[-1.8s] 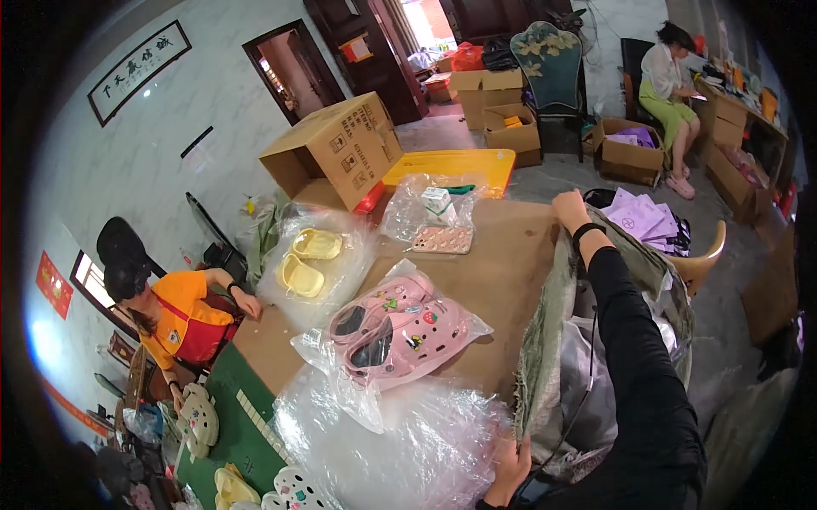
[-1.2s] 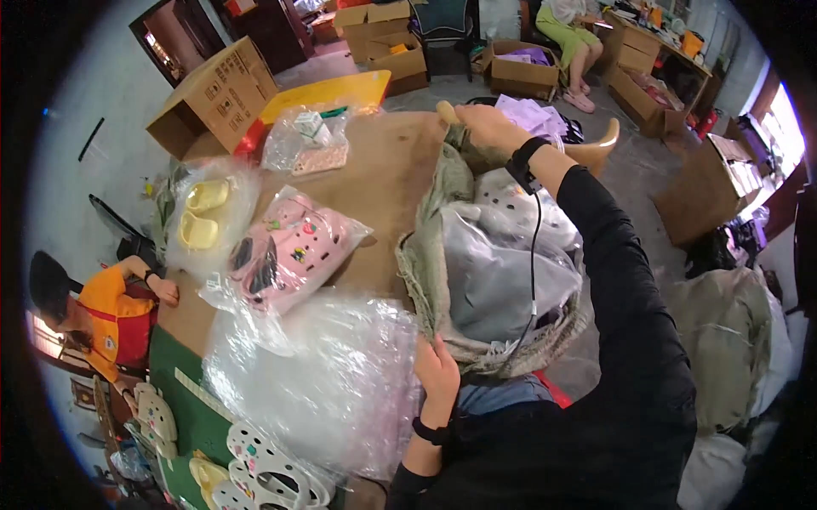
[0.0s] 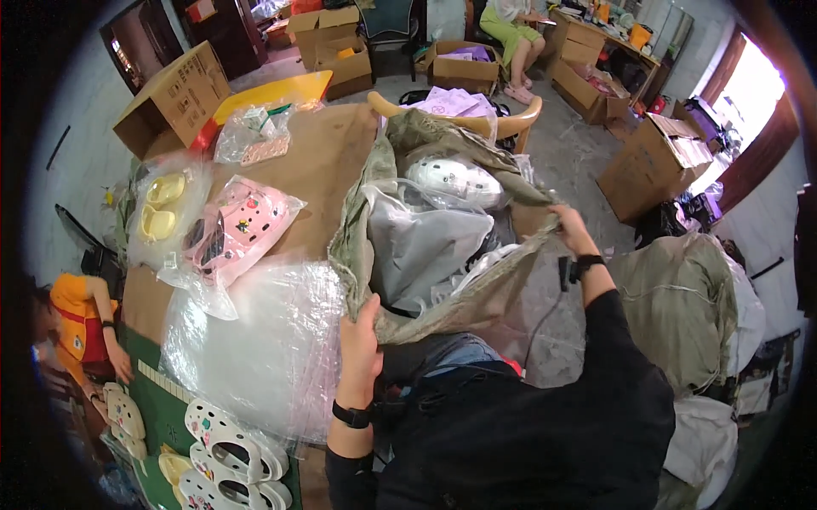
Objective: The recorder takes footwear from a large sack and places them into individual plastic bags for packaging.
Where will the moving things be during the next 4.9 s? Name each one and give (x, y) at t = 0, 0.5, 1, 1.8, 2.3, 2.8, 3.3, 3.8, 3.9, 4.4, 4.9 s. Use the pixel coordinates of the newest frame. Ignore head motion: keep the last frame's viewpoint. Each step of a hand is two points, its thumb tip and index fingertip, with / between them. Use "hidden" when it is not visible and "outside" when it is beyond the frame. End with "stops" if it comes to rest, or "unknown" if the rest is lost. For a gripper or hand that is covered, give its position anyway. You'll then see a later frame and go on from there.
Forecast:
large green woven sack: (440, 236) (438, 250) (411, 267) (414, 265) (400, 211) (399, 217) (439, 249) (368, 284) (351, 298) (338, 309) (356, 356)
bagged pair of pink clogs: (239, 232) (239, 232) (239, 232) (239, 232) (239, 232) (239, 232) (239, 232) (239, 232) (239, 232) (231, 230) (340, 153)
left hand: (373, 296)/(376, 288) (394, 346)/(390, 319) (414, 384)/(412, 358) (407, 405)/(398, 365) (426, 412)/(424, 375) (423, 395)/(422, 369) (432, 383)/(427, 350) (411, 356)/(416, 346) (412, 356)/(417, 346) (397, 370)/(399, 363) (406, 358)/(408, 341)
right hand: (550, 205)/(547, 207) (583, 187)/(576, 185) (493, 207)/(494, 181) (468, 193)/(479, 168) (419, 113)/(422, 112) (419, 129)/(418, 117) (534, 247)/(537, 230) (386, 211)/(374, 188) (321, 213)/(301, 183) (257, 236)/(237, 229) (387, 199)/(378, 158)

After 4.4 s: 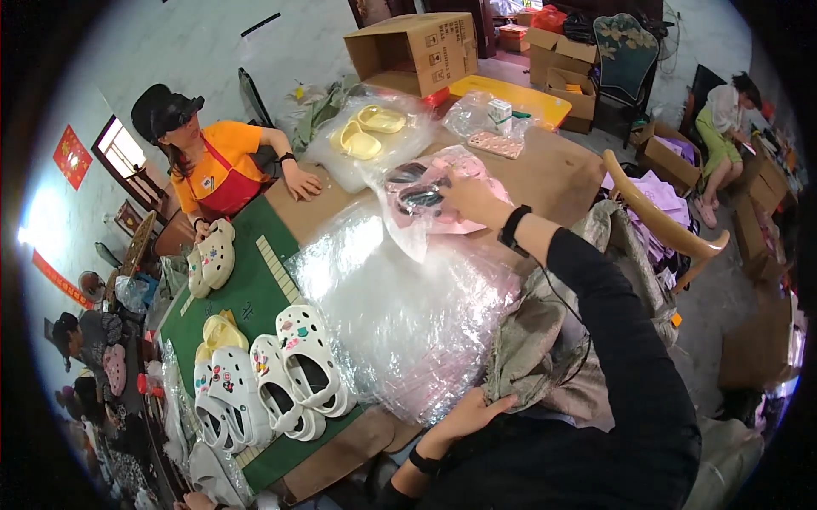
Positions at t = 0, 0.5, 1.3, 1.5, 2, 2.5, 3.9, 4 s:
large green woven sack: (555, 331) (571, 367) (564, 321) (562, 319) (567, 322) stops
bagged pair of pink clogs: (440, 191) (586, 194) hidden hidden hidden hidden hidden hidden
left hand: (515, 399)/(515, 392) (533, 394)/(540, 380) (559, 406)/(560, 404) (559, 409)/(549, 408) (550, 409)/(546, 406) (468, 385)/(472, 376) (447, 372)/(429, 348) (447, 372)/(429, 347)
right hand: (461, 212)/(447, 195) (601, 257)/(611, 218) (595, 324)/(595, 329) (596, 313)/(593, 321) (579, 326)/(576, 328) (531, 305)/(526, 302) (447, 342)/(424, 319) (447, 342)/(425, 319)

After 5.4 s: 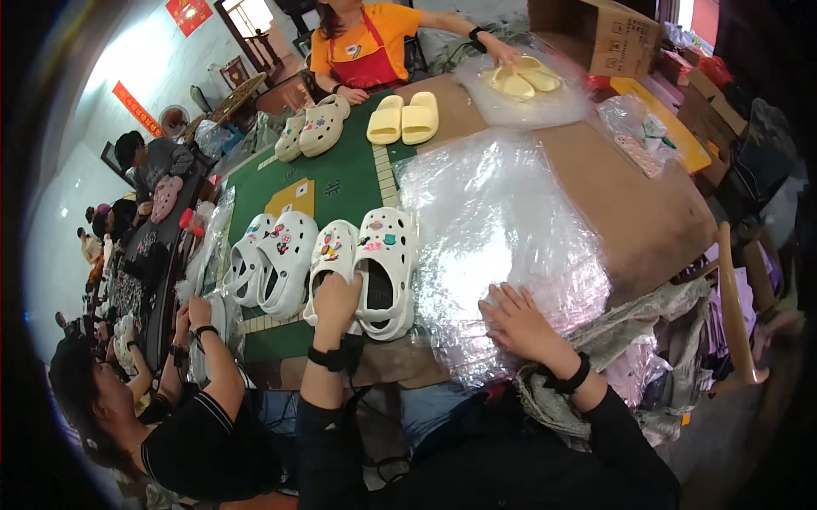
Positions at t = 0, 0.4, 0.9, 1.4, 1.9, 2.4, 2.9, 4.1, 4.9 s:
pair of white clogs with colorful charms: (363, 270) (350, 234) (455, 238) (463, 242) stops
left hand: (357, 276)/(341, 287) (336, 261)/(329, 284) (450, 241)/(434, 257) (516, 344)/(517, 322) (511, 344)/(508, 324) (512, 342)/(510, 320) (513, 344)/(508, 327) (502, 353)/(506, 326) (504, 347)/(507, 319)
right hand: (492, 333)/(484, 303) (491, 334)/(484, 303) (491, 335)/(490, 312) (529, 297)/(526, 310) (516, 303)/(513, 268) (513, 300)/(520, 277) (515, 297)/(520, 278) (500, 306)/(510, 284) (498, 299)/(510, 288)

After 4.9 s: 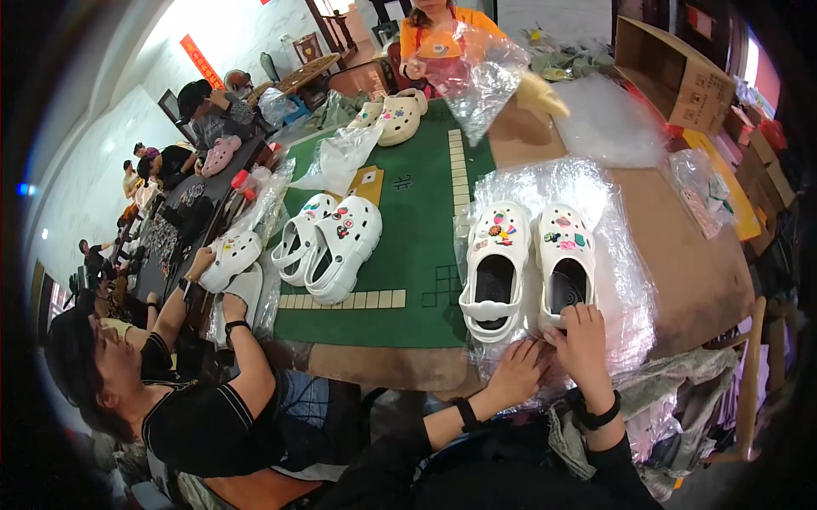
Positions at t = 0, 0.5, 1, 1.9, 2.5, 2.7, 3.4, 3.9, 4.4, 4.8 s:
clear plastic bag with printed logo: (337, 158) (337, 158) (337, 158) (337, 158) (332, 158) (339, 156) (346, 158) (345, 161) (331, 134) (319, 112)
left hand: (539, 378)/(550, 351) (460, 293)/(467, 288) (380, 208)/(369, 195) (397, 338)/(371, 306) (366, 333)/(340, 314) (369, 335)/(344, 315) (372, 331)/(346, 314) (373, 332)/(347, 315) (368, 333)/(342, 313) (367, 328)/(338, 306)
right hand: (551, 330)/(565, 322) (551, 330)/(565, 319) (548, 333)/(564, 322) (457, 197)/(448, 169) (373, 180)/(373, 165) (365, 186)/(366, 173) (368, 182)/(366, 172) (364, 178)/(374, 172) (355, 131)/(363, 116) (328, 100)/(327, 82)

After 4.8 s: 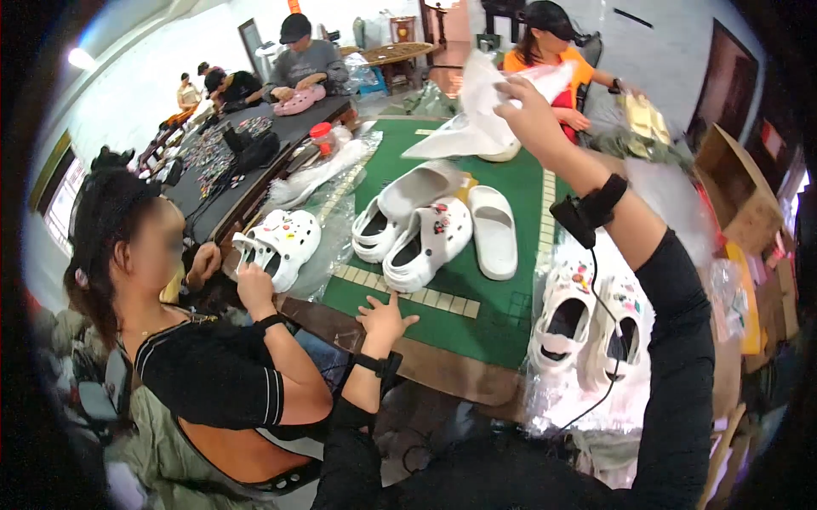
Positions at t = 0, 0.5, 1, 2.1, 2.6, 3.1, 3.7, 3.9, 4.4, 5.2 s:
pair of white clogs with colorful charms: (590, 319) (590, 319) (590, 319) (584, 315) (600, 317) (659, 319) (704, 344) (705, 356) (634, 371) (583, 405)
clear plastic bag with printed logo: (485, 115) (533, 224) (516, 260) (512, 268) (518, 268) (530, 278) (547, 261) (577, 274) (585, 263) (588, 272)
left hand: (417, 323)/(392, 293) (478, 280)/(453, 241) (469, 316)/(470, 298) (473, 334)/(475, 312) (474, 333)/(481, 314) (488, 339)/(496, 323) (574, 316)/(585, 298) (571, 349)/(588, 334) (566, 321)/(570, 318) (547, 348)/(579, 317)
right hand: (496, 108)/(494, 89) (624, 157)/(608, 144) (614, 335)/(607, 314) (570, 323)/(574, 315) (621, 326)/(614, 307) (670, 336)/(671, 323) (701, 364)/(699, 366) (708, 381)/(703, 391) (665, 417)/(665, 404) (628, 426)/(617, 416)

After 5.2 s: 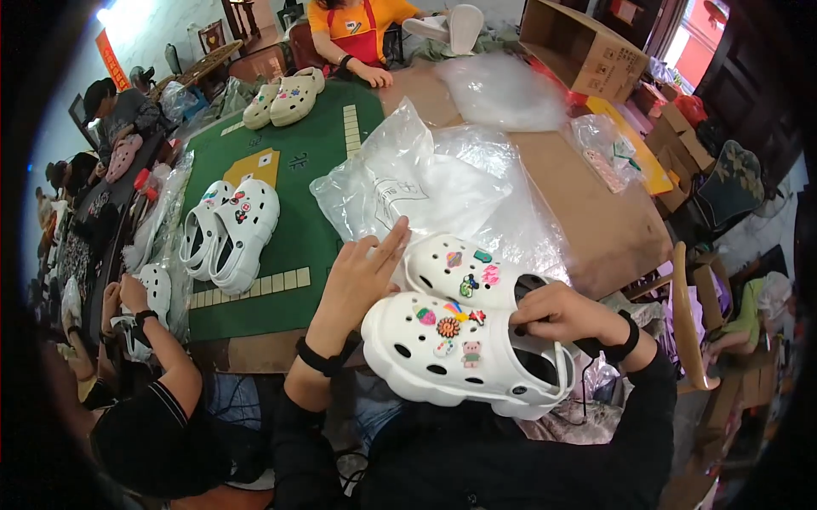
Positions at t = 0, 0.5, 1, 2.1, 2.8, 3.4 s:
pair of white clogs with colorful charms: (470, 325) (505, 292) (483, 281) (499, 279) (475, 275) (484, 281)
clear plastic bag with printed logo: (396, 185) (389, 199) (401, 195) (446, 182) (425, 182) (426, 193)
left hand: (390, 283)/(403, 236) (400, 299)/(431, 258) (409, 293)/(431, 257) (449, 277)/(456, 256) (414, 293)/(391, 266) (389, 341)/(390, 316)
right hand: (532, 330)/(510, 325) (555, 304)/(539, 293) (521, 310)/(509, 296) (512, 313)/(512, 298) (509, 305)/(498, 293) (538, 232)/(525, 201)

